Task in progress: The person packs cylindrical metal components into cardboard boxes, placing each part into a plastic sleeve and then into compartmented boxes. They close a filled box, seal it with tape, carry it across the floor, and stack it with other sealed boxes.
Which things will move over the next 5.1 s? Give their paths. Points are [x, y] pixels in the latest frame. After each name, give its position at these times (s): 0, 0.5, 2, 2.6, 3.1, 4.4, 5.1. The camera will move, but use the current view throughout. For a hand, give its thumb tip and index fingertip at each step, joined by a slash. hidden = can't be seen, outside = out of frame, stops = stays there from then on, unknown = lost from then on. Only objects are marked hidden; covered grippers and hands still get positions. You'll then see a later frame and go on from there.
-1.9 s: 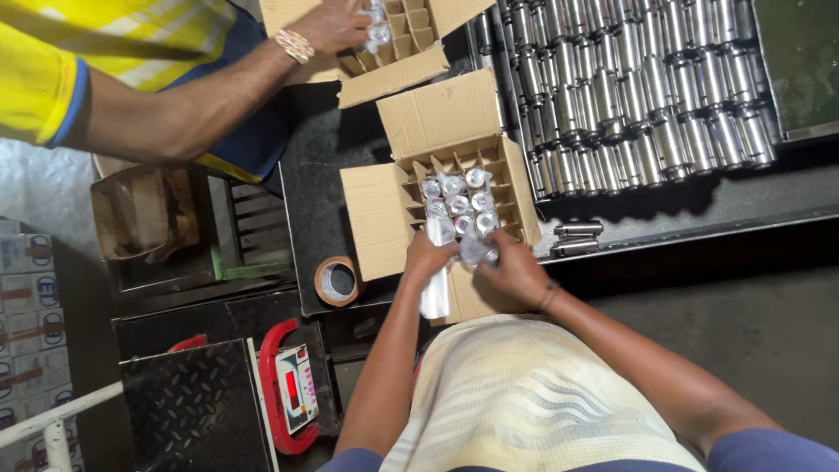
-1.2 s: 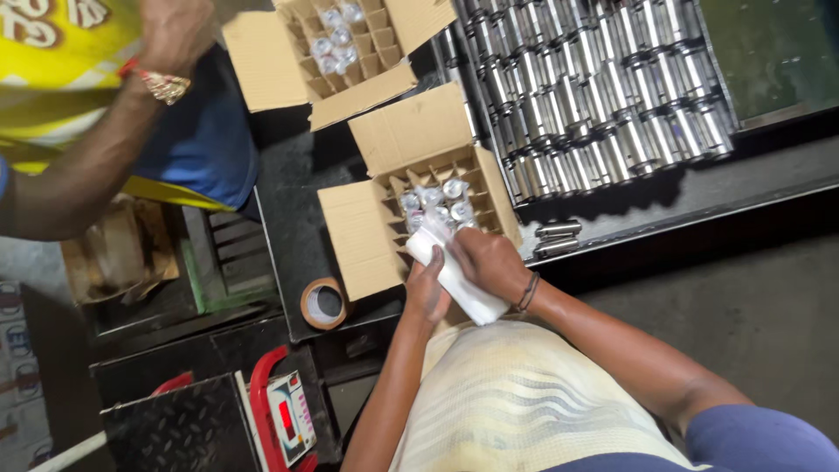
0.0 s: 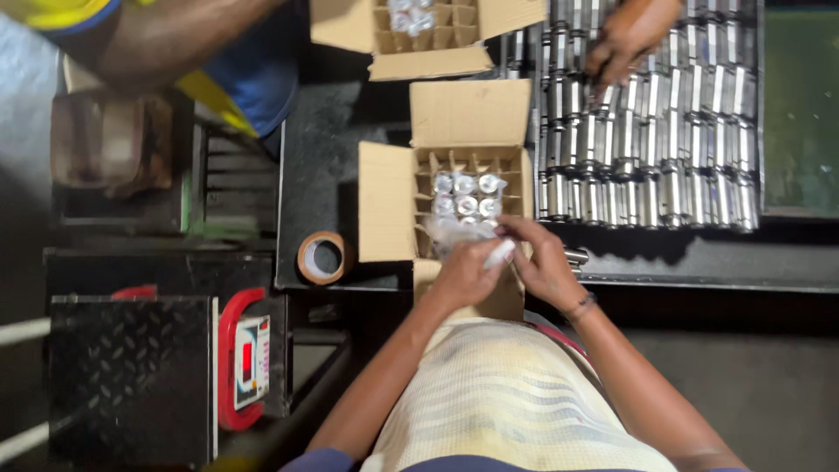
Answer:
stack of white plastic sleeves: [496, 256] [392, 300] [441, 221] [424, 265] [405, 297] [456, 234] [410, 294]
metal cylinder: [488, 233] [424, 244] hidden hidden [424, 243] stops
clear plastic sleeve: [455, 233] [424, 244] hidden hidden [424, 243] stops
metal cylinder: hidden hidden [575, 136] [476, 264] [426, 212] hidden hidden
clear plastic sleeve: hidden hidden [475, 224] [461, 251] [426, 212] hidden hidden
metal cylinder: hidden hidden hidden hidden hidden [547, 219] [419, 204]
clear plastic sleeve: hidden hidden hidden hidden hidden [485, 222] [419, 204]
left hand: [498, 249]/[502, 245] [383, 258]/[383, 267] [458, 218]/[446, 231] [430, 231]/[435, 235] [403, 259]/[407, 258] [472, 231]/[456, 241] [399, 250]/[402, 259]
right hand: [507, 251]/[501, 228] [426, 257]/[421, 245] [562, 148]/[582, 162] [474, 242]/[464, 256] [426, 218]/[431, 199] [561, 223]/[547, 237] [423, 217]/[417, 198]

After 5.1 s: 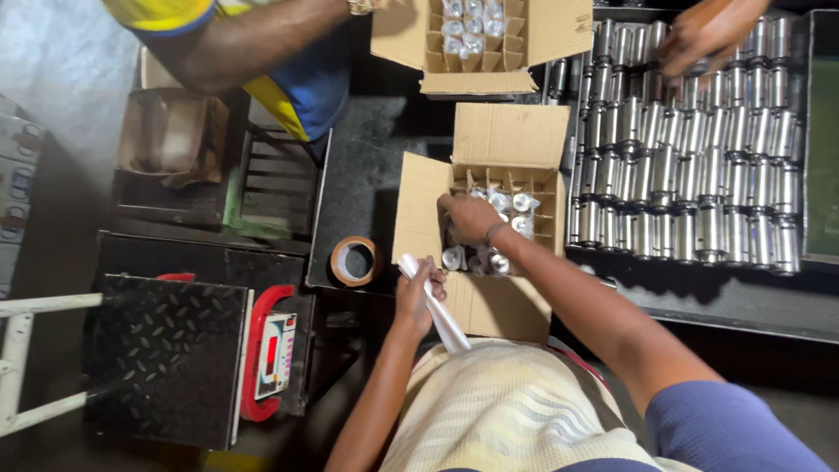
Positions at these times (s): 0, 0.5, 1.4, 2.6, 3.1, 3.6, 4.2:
stack of white plastic sleeves: [434, 304] [446, 289] [479, 240] [443, 304] [460, 277] [461, 240] [480, 251]
metal cylinder: hidden hidden [653, 171] [457, 205] stops
clear plastic sleeve: hidden hidden [517, 240] [457, 209] [463, 204] stops
metal cylinder: hidden hidden hidden hidden hidden [618, 219] [524, 248]
clear plastic sleeve: hidden hidden hidden hidden [509, 264] [489, 249] [457, 220]
left hand: [428, 260]/[429, 269] [456, 262]/[459, 257] [497, 245]/[486, 248] [442, 274]/[449, 272] [482, 248]/[483, 248] [477, 245]/[466, 251] [494, 247]/[488, 244]
right hand: [453, 231]/[449, 212] [443, 236]/[447, 219] [624, 188]/[651, 196] [457, 204]/[458, 179] [504, 250]/[505, 259] [598, 209]/[630, 202] [520, 253]/[517, 240]

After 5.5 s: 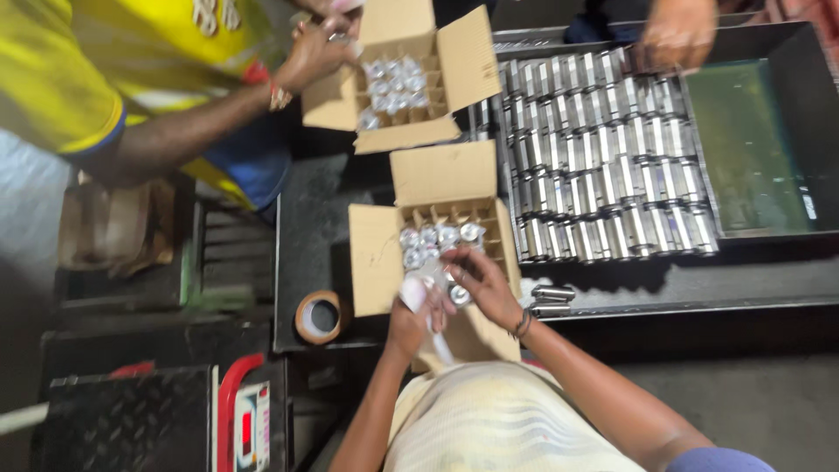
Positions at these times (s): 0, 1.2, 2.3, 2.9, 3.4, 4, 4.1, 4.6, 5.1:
stack of white plastic sleeves: [426, 315] [415, 330] [430, 313] [469, 322] [445, 294] [446, 311] [422, 319] [406, 338] [425, 316]
metal cylinder: [452, 275] [410, 226] stops
clear plastic sleeve: [434, 275] [410, 226] stops
metal cylinder: hidden hidden hidden hidden [590, 192] [483, 274] [474, 314] [429, 230] [428, 223]
clear plastic sleeve: hidden hidden hidden [518, 316] [489, 277] [460, 288] [460, 308] [429, 227] [428, 223]
left hand: [432, 293]/[433, 296] [445, 314]/[419, 285] [417, 283]/[422, 274] [480, 292]/[477, 292] [464, 283]/[458, 289] [464, 287]/[466, 293] [425, 281]/[428, 285] [408, 308]/[407, 303] [443, 282]/[443, 279]
right hand: [449, 281]/[442, 263] [464, 199]/[489, 144] [445, 302]/[447, 278] [520, 285]/[504, 259] [575, 213]/[597, 216] [475, 286]/[469, 272] [466, 299]/[460, 290] [429, 248]/[432, 205] [467, 279]/[471, 279]

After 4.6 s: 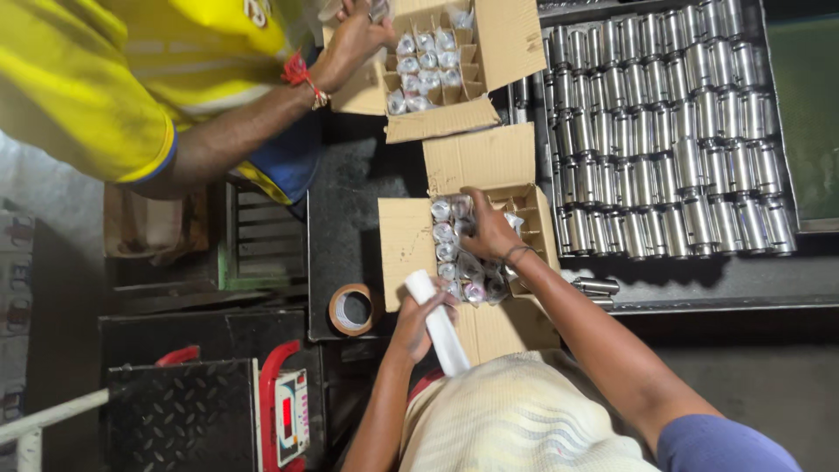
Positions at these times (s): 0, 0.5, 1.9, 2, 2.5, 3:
stack of white plastic sleeves: [438, 324] [458, 302] [439, 320] [441, 319] [480, 309] [489, 273]
metal cylinder: hidden hidden [523, 240] [505, 206] [483, 203] [483, 203]
clear plastic sleeve: hidden [512, 287] [495, 226] [492, 194] [483, 203] [483, 203]
left hand: [440, 294]/[439, 288] [476, 268]/[477, 264] [434, 274]/[438, 285] [432, 278]/[436, 284] [460, 275]/[467, 263] [511, 279]/[501, 278]
right hand: [462, 232]/[466, 186] [503, 266]/[507, 265] [515, 253]/[522, 233] [505, 215]/[513, 193] [490, 281]/[491, 272] [542, 283]/[541, 247]

